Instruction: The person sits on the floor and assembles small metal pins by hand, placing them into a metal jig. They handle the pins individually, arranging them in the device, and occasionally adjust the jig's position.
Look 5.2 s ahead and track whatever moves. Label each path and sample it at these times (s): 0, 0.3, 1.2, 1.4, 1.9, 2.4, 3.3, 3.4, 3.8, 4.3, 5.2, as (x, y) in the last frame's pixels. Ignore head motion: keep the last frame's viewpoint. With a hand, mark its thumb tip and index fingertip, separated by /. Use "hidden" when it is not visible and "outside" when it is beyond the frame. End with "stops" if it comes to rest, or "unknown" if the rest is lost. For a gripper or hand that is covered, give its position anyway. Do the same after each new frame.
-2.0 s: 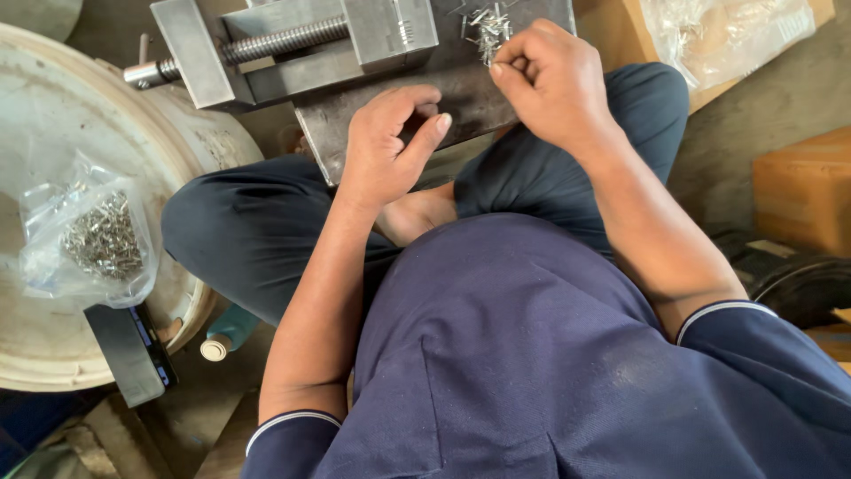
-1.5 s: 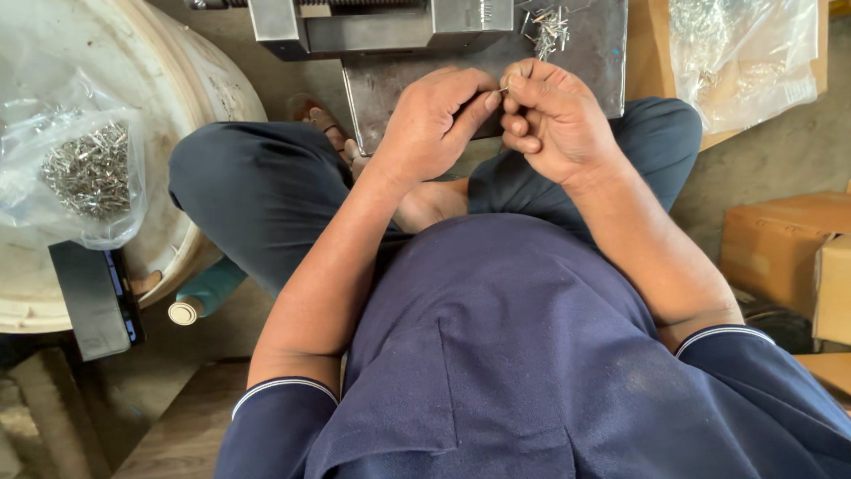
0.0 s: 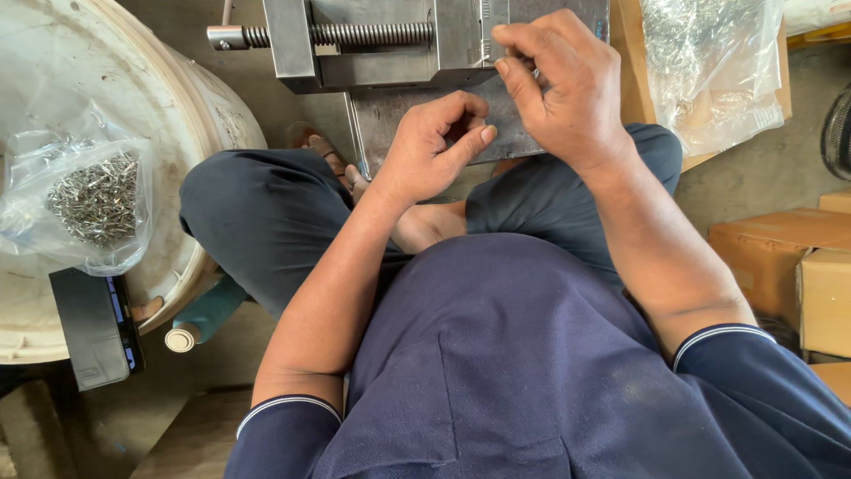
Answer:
small metal pin: hidden hidden (480, 108) (480, 108) (489, 122) (498, 74) (496, 49) (496, 48) (495, 46) (487, 49) (498, 42)
left hand: (494, 134)/(482, 125) (494, 135)/(484, 125) (451, 113)/(437, 128) (459, 118)/(446, 132) (481, 126)/(473, 130) (479, 124)/(473, 128) (488, 139)/(473, 133) stops
right hand: (506, 61)/(504, 44) (497, 70)/(494, 59) (480, 127)/(484, 118) (480, 129)/(485, 122) (506, 114)/(503, 117) (508, 74)/(517, 69) (507, 47)/(513, 50) (509, 45)/(513, 48) (507, 44)/(511, 46) (504, 46)/(505, 46) (516, 50)/(509, 34)

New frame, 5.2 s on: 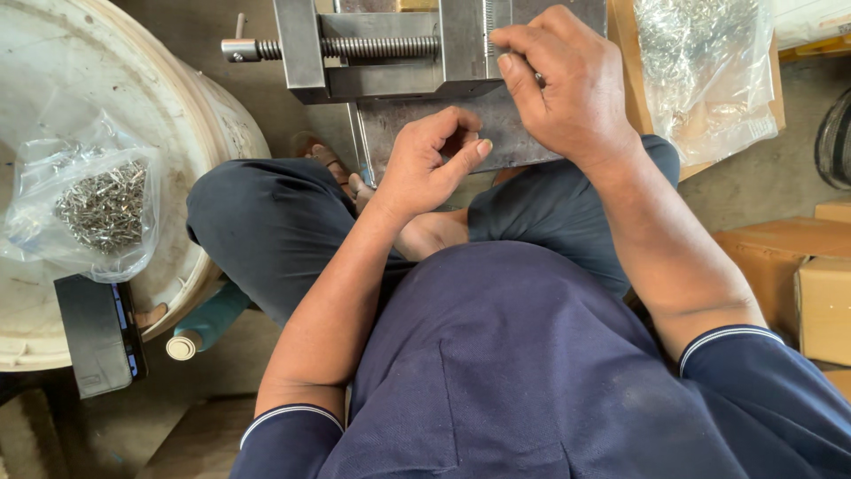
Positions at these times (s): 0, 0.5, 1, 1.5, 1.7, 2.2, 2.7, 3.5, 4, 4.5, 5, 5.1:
small metal pin: hidden hidden (527, 113) (527, 113) (527, 113) (492, 145) (489, 137) (500, 68) (500, 66) (500, 64) (498, 67) (492, 67)
left hand: (487, 147)/(476, 136) (486, 148)/(474, 138) (489, 149)/(476, 138) (485, 145)/(475, 137) (489, 142)/(477, 136) (494, 155)/(486, 152) (486, 144)/(477, 158) (495, 158)/(483, 145) stops
right hand: (513, 60)/(505, 44) (504, 54)/(496, 47) (527, 48)/(519, 41) (551, 115)/(555, 109) (533, 124)/(537, 118) (505, 140)/(500, 141) (496, 141)/(500, 131) (512, 66)/(516, 67) (512, 62)/(519, 65) (512, 61)/(518, 64) (513, 63)/(511, 63) (510, 63)/(509, 60)

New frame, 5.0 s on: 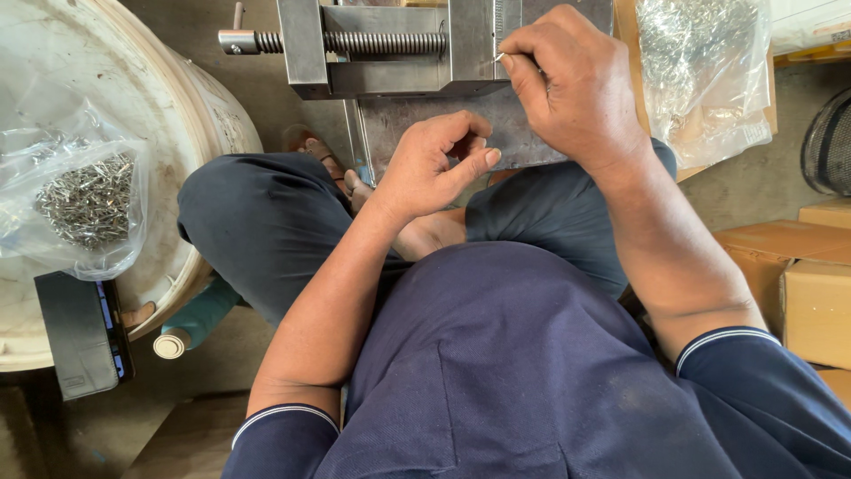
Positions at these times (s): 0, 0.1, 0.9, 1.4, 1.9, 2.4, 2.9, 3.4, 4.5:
small metal pin: hidden hidden hidden hidden (534, 107) (535, 115) (535, 112) (542, 116) (505, 61)
left hand: (495, 157)/(485, 143) (495, 157)/(485, 141) (486, 145)/(478, 131) (482, 145)/(472, 133) (484, 149)/(473, 138) (485, 149)/(476, 138) (486, 149)/(476, 138) (493, 149)/(487, 124) (498, 150)/(491, 130)
right hand: (512, 55)/(511, 55) (509, 55)/(509, 51) (554, 85)/(568, 51) (546, 51)/(550, 44) (550, 108)/(550, 100) (556, 106)/(554, 95) (549, 129)/(549, 124) (548, 120)/(554, 121) (519, 60)/(522, 62)

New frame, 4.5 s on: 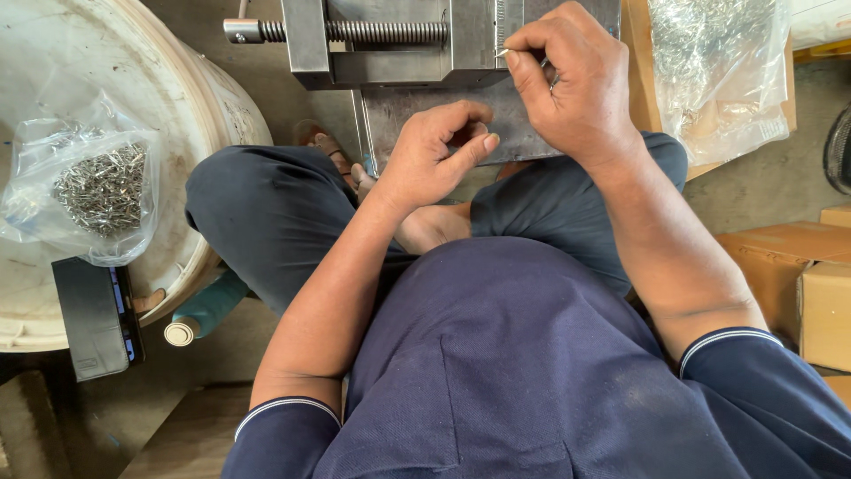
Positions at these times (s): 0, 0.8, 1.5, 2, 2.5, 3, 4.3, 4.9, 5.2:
small metal pin: hidden (536, 109) (514, 117) (497, 123) (517, 63) (501, 50) hidden hidden hidden
left hand: (495, 142)/(489, 123) (494, 141)/(488, 122) (495, 142)/(490, 120) (491, 131)/(478, 138) (494, 142)/(487, 130) (495, 148)/(489, 128) (493, 144)/(486, 128) (492, 146)/(486, 130) (494, 140)/(491, 110)
right hand: (517, 51)/(519, 52) (555, 110)/(556, 106) (530, 110)/(536, 111) (516, 116)/(513, 117) (526, 64)/(534, 65) (518, 46)/(520, 48) (534, 121)/(539, 120) (532, 125)/(537, 117) (527, 118)/(524, 121)

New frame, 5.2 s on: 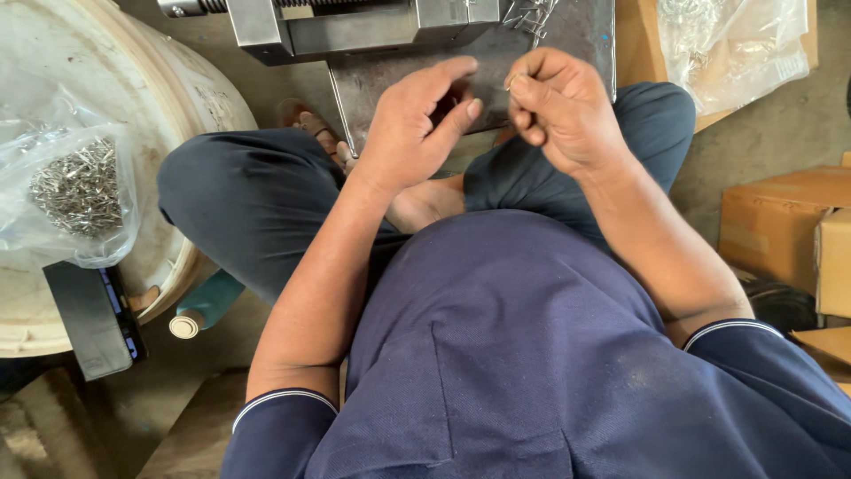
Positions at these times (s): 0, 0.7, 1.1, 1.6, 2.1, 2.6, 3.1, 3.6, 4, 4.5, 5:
small metal pin: (509, 82) (476, 89) (482, 10) (473, 15) hidden hidden hidden hidden hidden hidden hidden
small metal pin: hidden hidden hidden hidden (535, 48) (529, 53) (524, 59) (484, 93) (474, 93) (485, 14) (479, 14)
left hand: (477, 107)/(472, 73) (471, 101)/(469, 105) (480, 111)/(472, 94) (482, 117)/(473, 95) (478, 113)/(470, 93) (479, 113)/(471, 95) (480, 114)/(474, 93) (473, 100)/(470, 101) (466, 98)/(466, 111) (479, 109)/(472, 99) (480, 110)/(475, 97)
right hand: (514, 79)/(511, 83) (488, 86)/(497, 79) (498, 12)/(507, 12) (493, 9)/(497, 8) (562, 38)/(564, 35) (538, 70)/(536, 64) (528, 75)/(534, 70) (496, 85)/(495, 91) (481, 87)/(493, 81) (506, 14)/(510, 15) (502, 9)/(504, 7)

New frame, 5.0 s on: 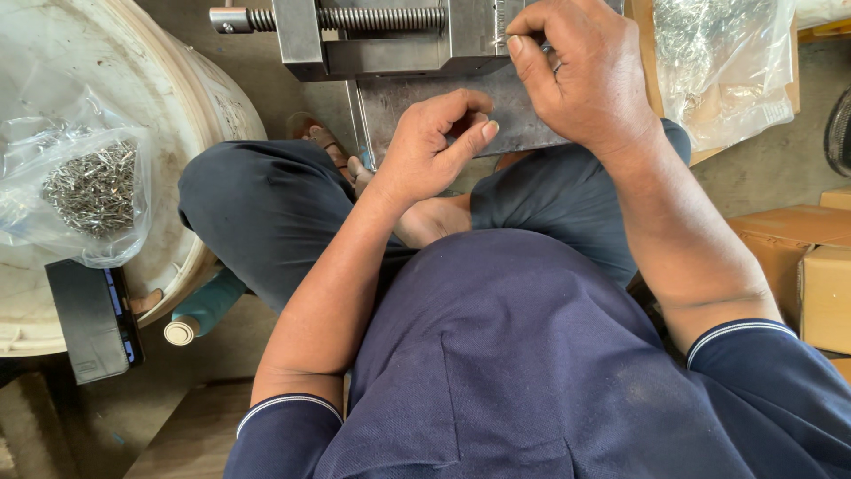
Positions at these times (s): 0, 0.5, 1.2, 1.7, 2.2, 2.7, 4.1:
small metal pin: hidden hidden (535, 93) (537, 92) (492, 118) (504, 54) hidden
left hand: (494, 129)/(489, 116) (490, 131)/(483, 114) (490, 131)/(483, 117) (492, 130)/(488, 111) (484, 119)/(474, 130) (489, 124)/(489, 88) (494, 134)/(493, 106)
right hand: (522, 38)/(524, 37) (570, 86)/(569, 77) (567, 87)/(567, 77) (545, 98)/(552, 98) (502, 116)/(501, 114) (517, 54)/(525, 53) (544, 85)/(553, 86)

